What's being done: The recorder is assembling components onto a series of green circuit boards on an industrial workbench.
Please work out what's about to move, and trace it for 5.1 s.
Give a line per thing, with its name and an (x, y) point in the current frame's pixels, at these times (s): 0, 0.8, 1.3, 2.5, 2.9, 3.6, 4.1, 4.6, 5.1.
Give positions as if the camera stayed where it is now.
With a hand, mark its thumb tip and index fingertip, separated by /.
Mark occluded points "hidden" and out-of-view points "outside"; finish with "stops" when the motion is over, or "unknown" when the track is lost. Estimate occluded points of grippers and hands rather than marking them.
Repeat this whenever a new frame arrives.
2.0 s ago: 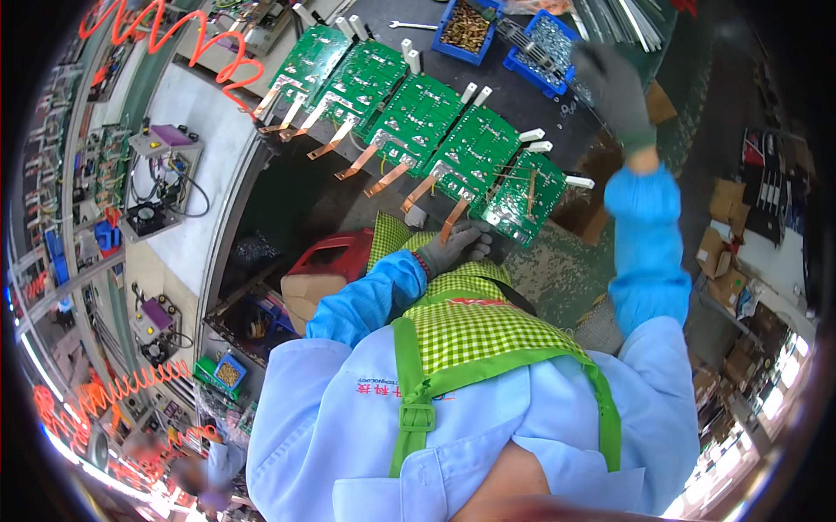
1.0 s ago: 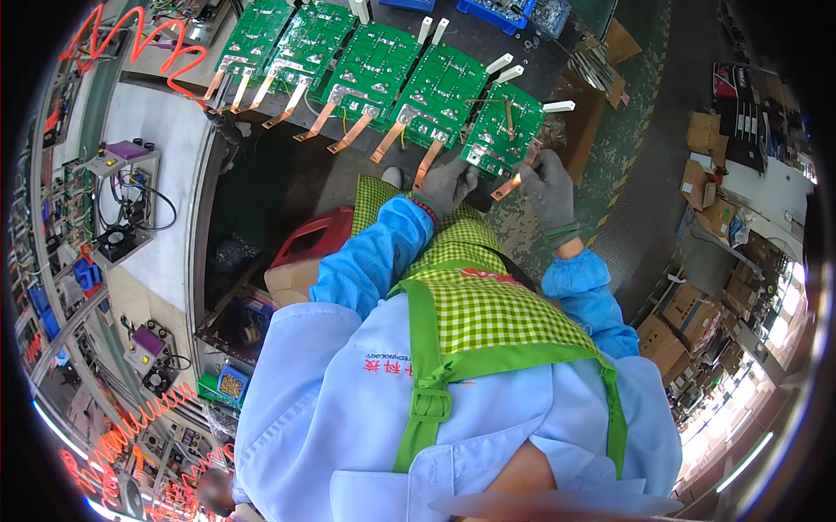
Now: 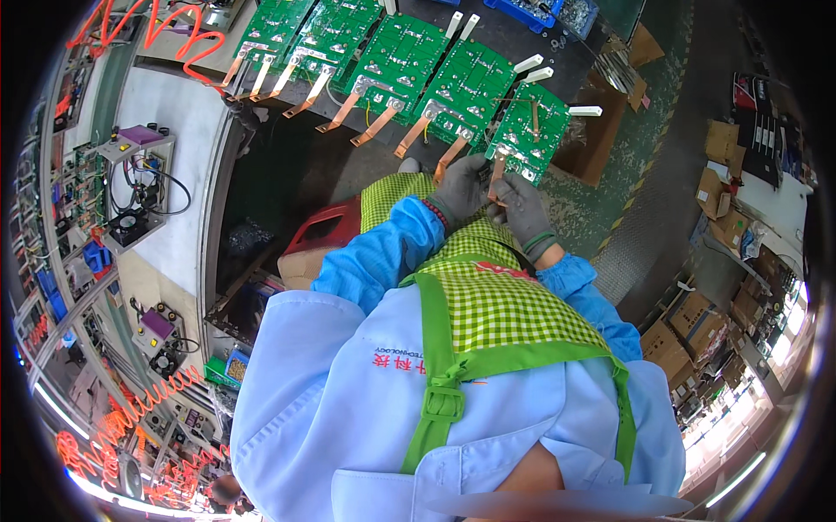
bent copper strip: (496, 179) (483, 180) (474, 181) (472, 168) (477, 168) (485, 167) (484, 172) (484, 175) hidden
left hand: (482, 159)/(499, 163) (497, 161)/(498, 173) (486, 169)/(487, 185) (482, 164)/(483, 179) (496, 161)/(494, 171) stops
right hand: (498, 182)/(492, 189) (616, 59)/(613, 53) (568, 31)/(565, 25) outside (513, 159)/(514, 150) (500, 150)/(500, 143) (497, 151)/(498, 144) stops

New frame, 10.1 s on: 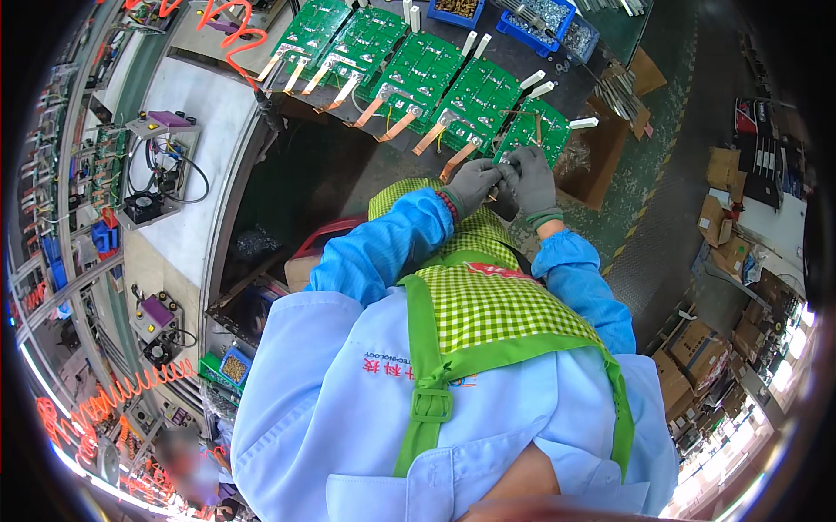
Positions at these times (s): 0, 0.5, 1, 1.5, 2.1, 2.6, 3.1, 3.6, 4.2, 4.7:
bent copper strip: (538, 128) (538, 128) (538, 128) (538, 128) (535, 131) (546, 166) (548, 244) (538, 219) (523, 208) hidden
left hand: (501, 175)/(505, 182) (501, 173)/(504, 178) (502, 176)/(508, 183) (502, 176)/(507, 184) (482, 169)/(490, 171) (483, 206)/(492, 201) (520, 179)/(529, 185) (523, 183)/(529, 188) (534, 193)/(536, 201) (529, 190)/(528, 205)
right hand: (504, 166)/(513, 158) (508, 167)/(508, 158) (503, 167)/(516, 163) (508, 175)/(516, 161) (529, 141)/(538, 126) (549, 135)/(551, 129) (559, 231)/(562, 228) (541, 216)/(538, 223) (532, 204)/(525, 209) (611, 86)/(609, 81)

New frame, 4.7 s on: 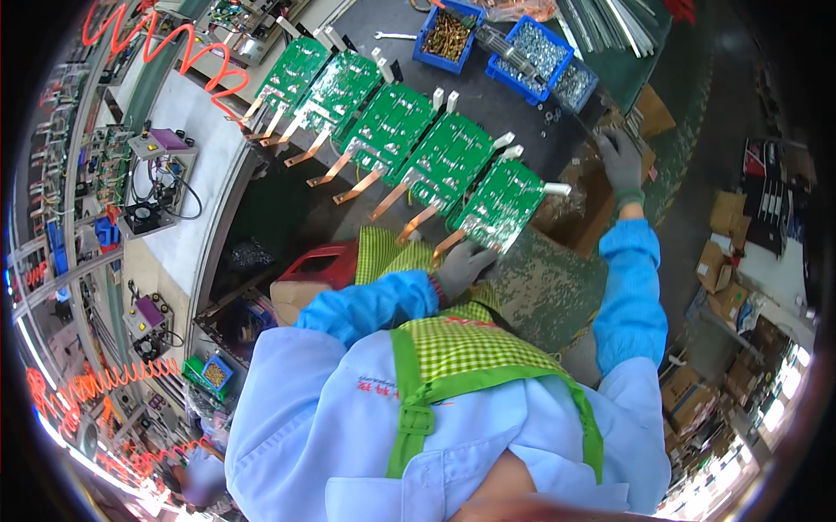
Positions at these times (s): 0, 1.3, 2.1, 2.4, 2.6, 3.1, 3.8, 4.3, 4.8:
left hand: (496, 250)/(494, 264) (487, 256)/(487, 265) (491, 249)/(489, 262) (494, 249)/(492, 259) (485, 263)/(492, 253) (492, 256)/(498, 244) (493, 251)/(500, 243) (495, 248)/(496, 251) (490, 260)/(494, 254)
right hand: (599, 140)/(599, 135) (536, 65)/(530, 60) (590, 100)/(590, 92) (508, 254)/(508, 245) (497, 251)/(497, 241) (503, 257)/(499, 239) (499, 244)/(499, 238) stops

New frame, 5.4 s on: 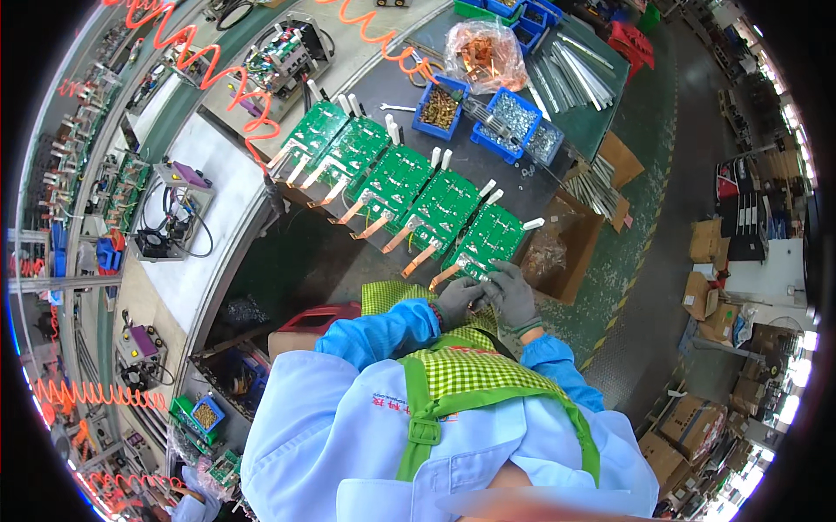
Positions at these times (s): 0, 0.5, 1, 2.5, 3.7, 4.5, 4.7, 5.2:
small silver wrench: (398, 108) (398, 108) (398, 108) (398, 108) (397, 105) (327, 143) (308, 154) (261, 187)
left hand: (484, 288)/(485, 294) (479, 290)/(483, 296) (357, 319)/(358, 311) (305, 198)/(303, 187) (268, 203)/(275, 198) (309, 100)/(334, 107) (331, 113)/(353, 116) (256, 177)/(267, 174)
right hand: (488, 286)/(496, 279) (527, 264)/(531, 255) (544, 147)/(542, 142) (526, 139)/(526, 132) (421, 105)/(417, 95) (350, 99)/(340, 91) (337, 132)/(323, 125) (500, 139)/(505, 116)

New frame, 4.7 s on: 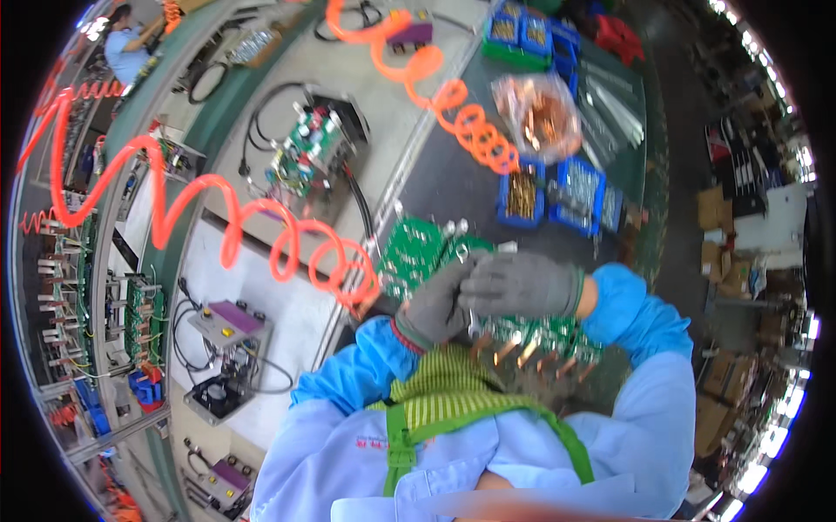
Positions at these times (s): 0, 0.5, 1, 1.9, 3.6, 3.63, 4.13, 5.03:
small silver wrench: (404, 283) (363, 335) (371, 324) (395, 302) (392, 309) (393, 308) (390, 308) (412, 316)
pneumatic screwdriver: (559, 198) (560, 187) (674, 109) (452, 233) (427, 257) (428, 254) (459, 293) (489, 292)
left hand: (457, 259)/(480, 255) (375, 343)/(375, 329) (372, 333)/(374, 324) (388, 277)/(401, 278) (389, 283)/(400, 283) (389, 281)/(400, 282) (394, 294)/(402, 294) (416, 296)/(427, 296)
right hand: (493, 299)/(476, 294) (569, 207)/(569, 179) (659, 127)/(646, 119) (416, 248)/(408, 201) (372, 265)/(375, 234) (373, 265)/(376, 234) (412, 286)/(416, 234) (431, 292)/(439, 254)

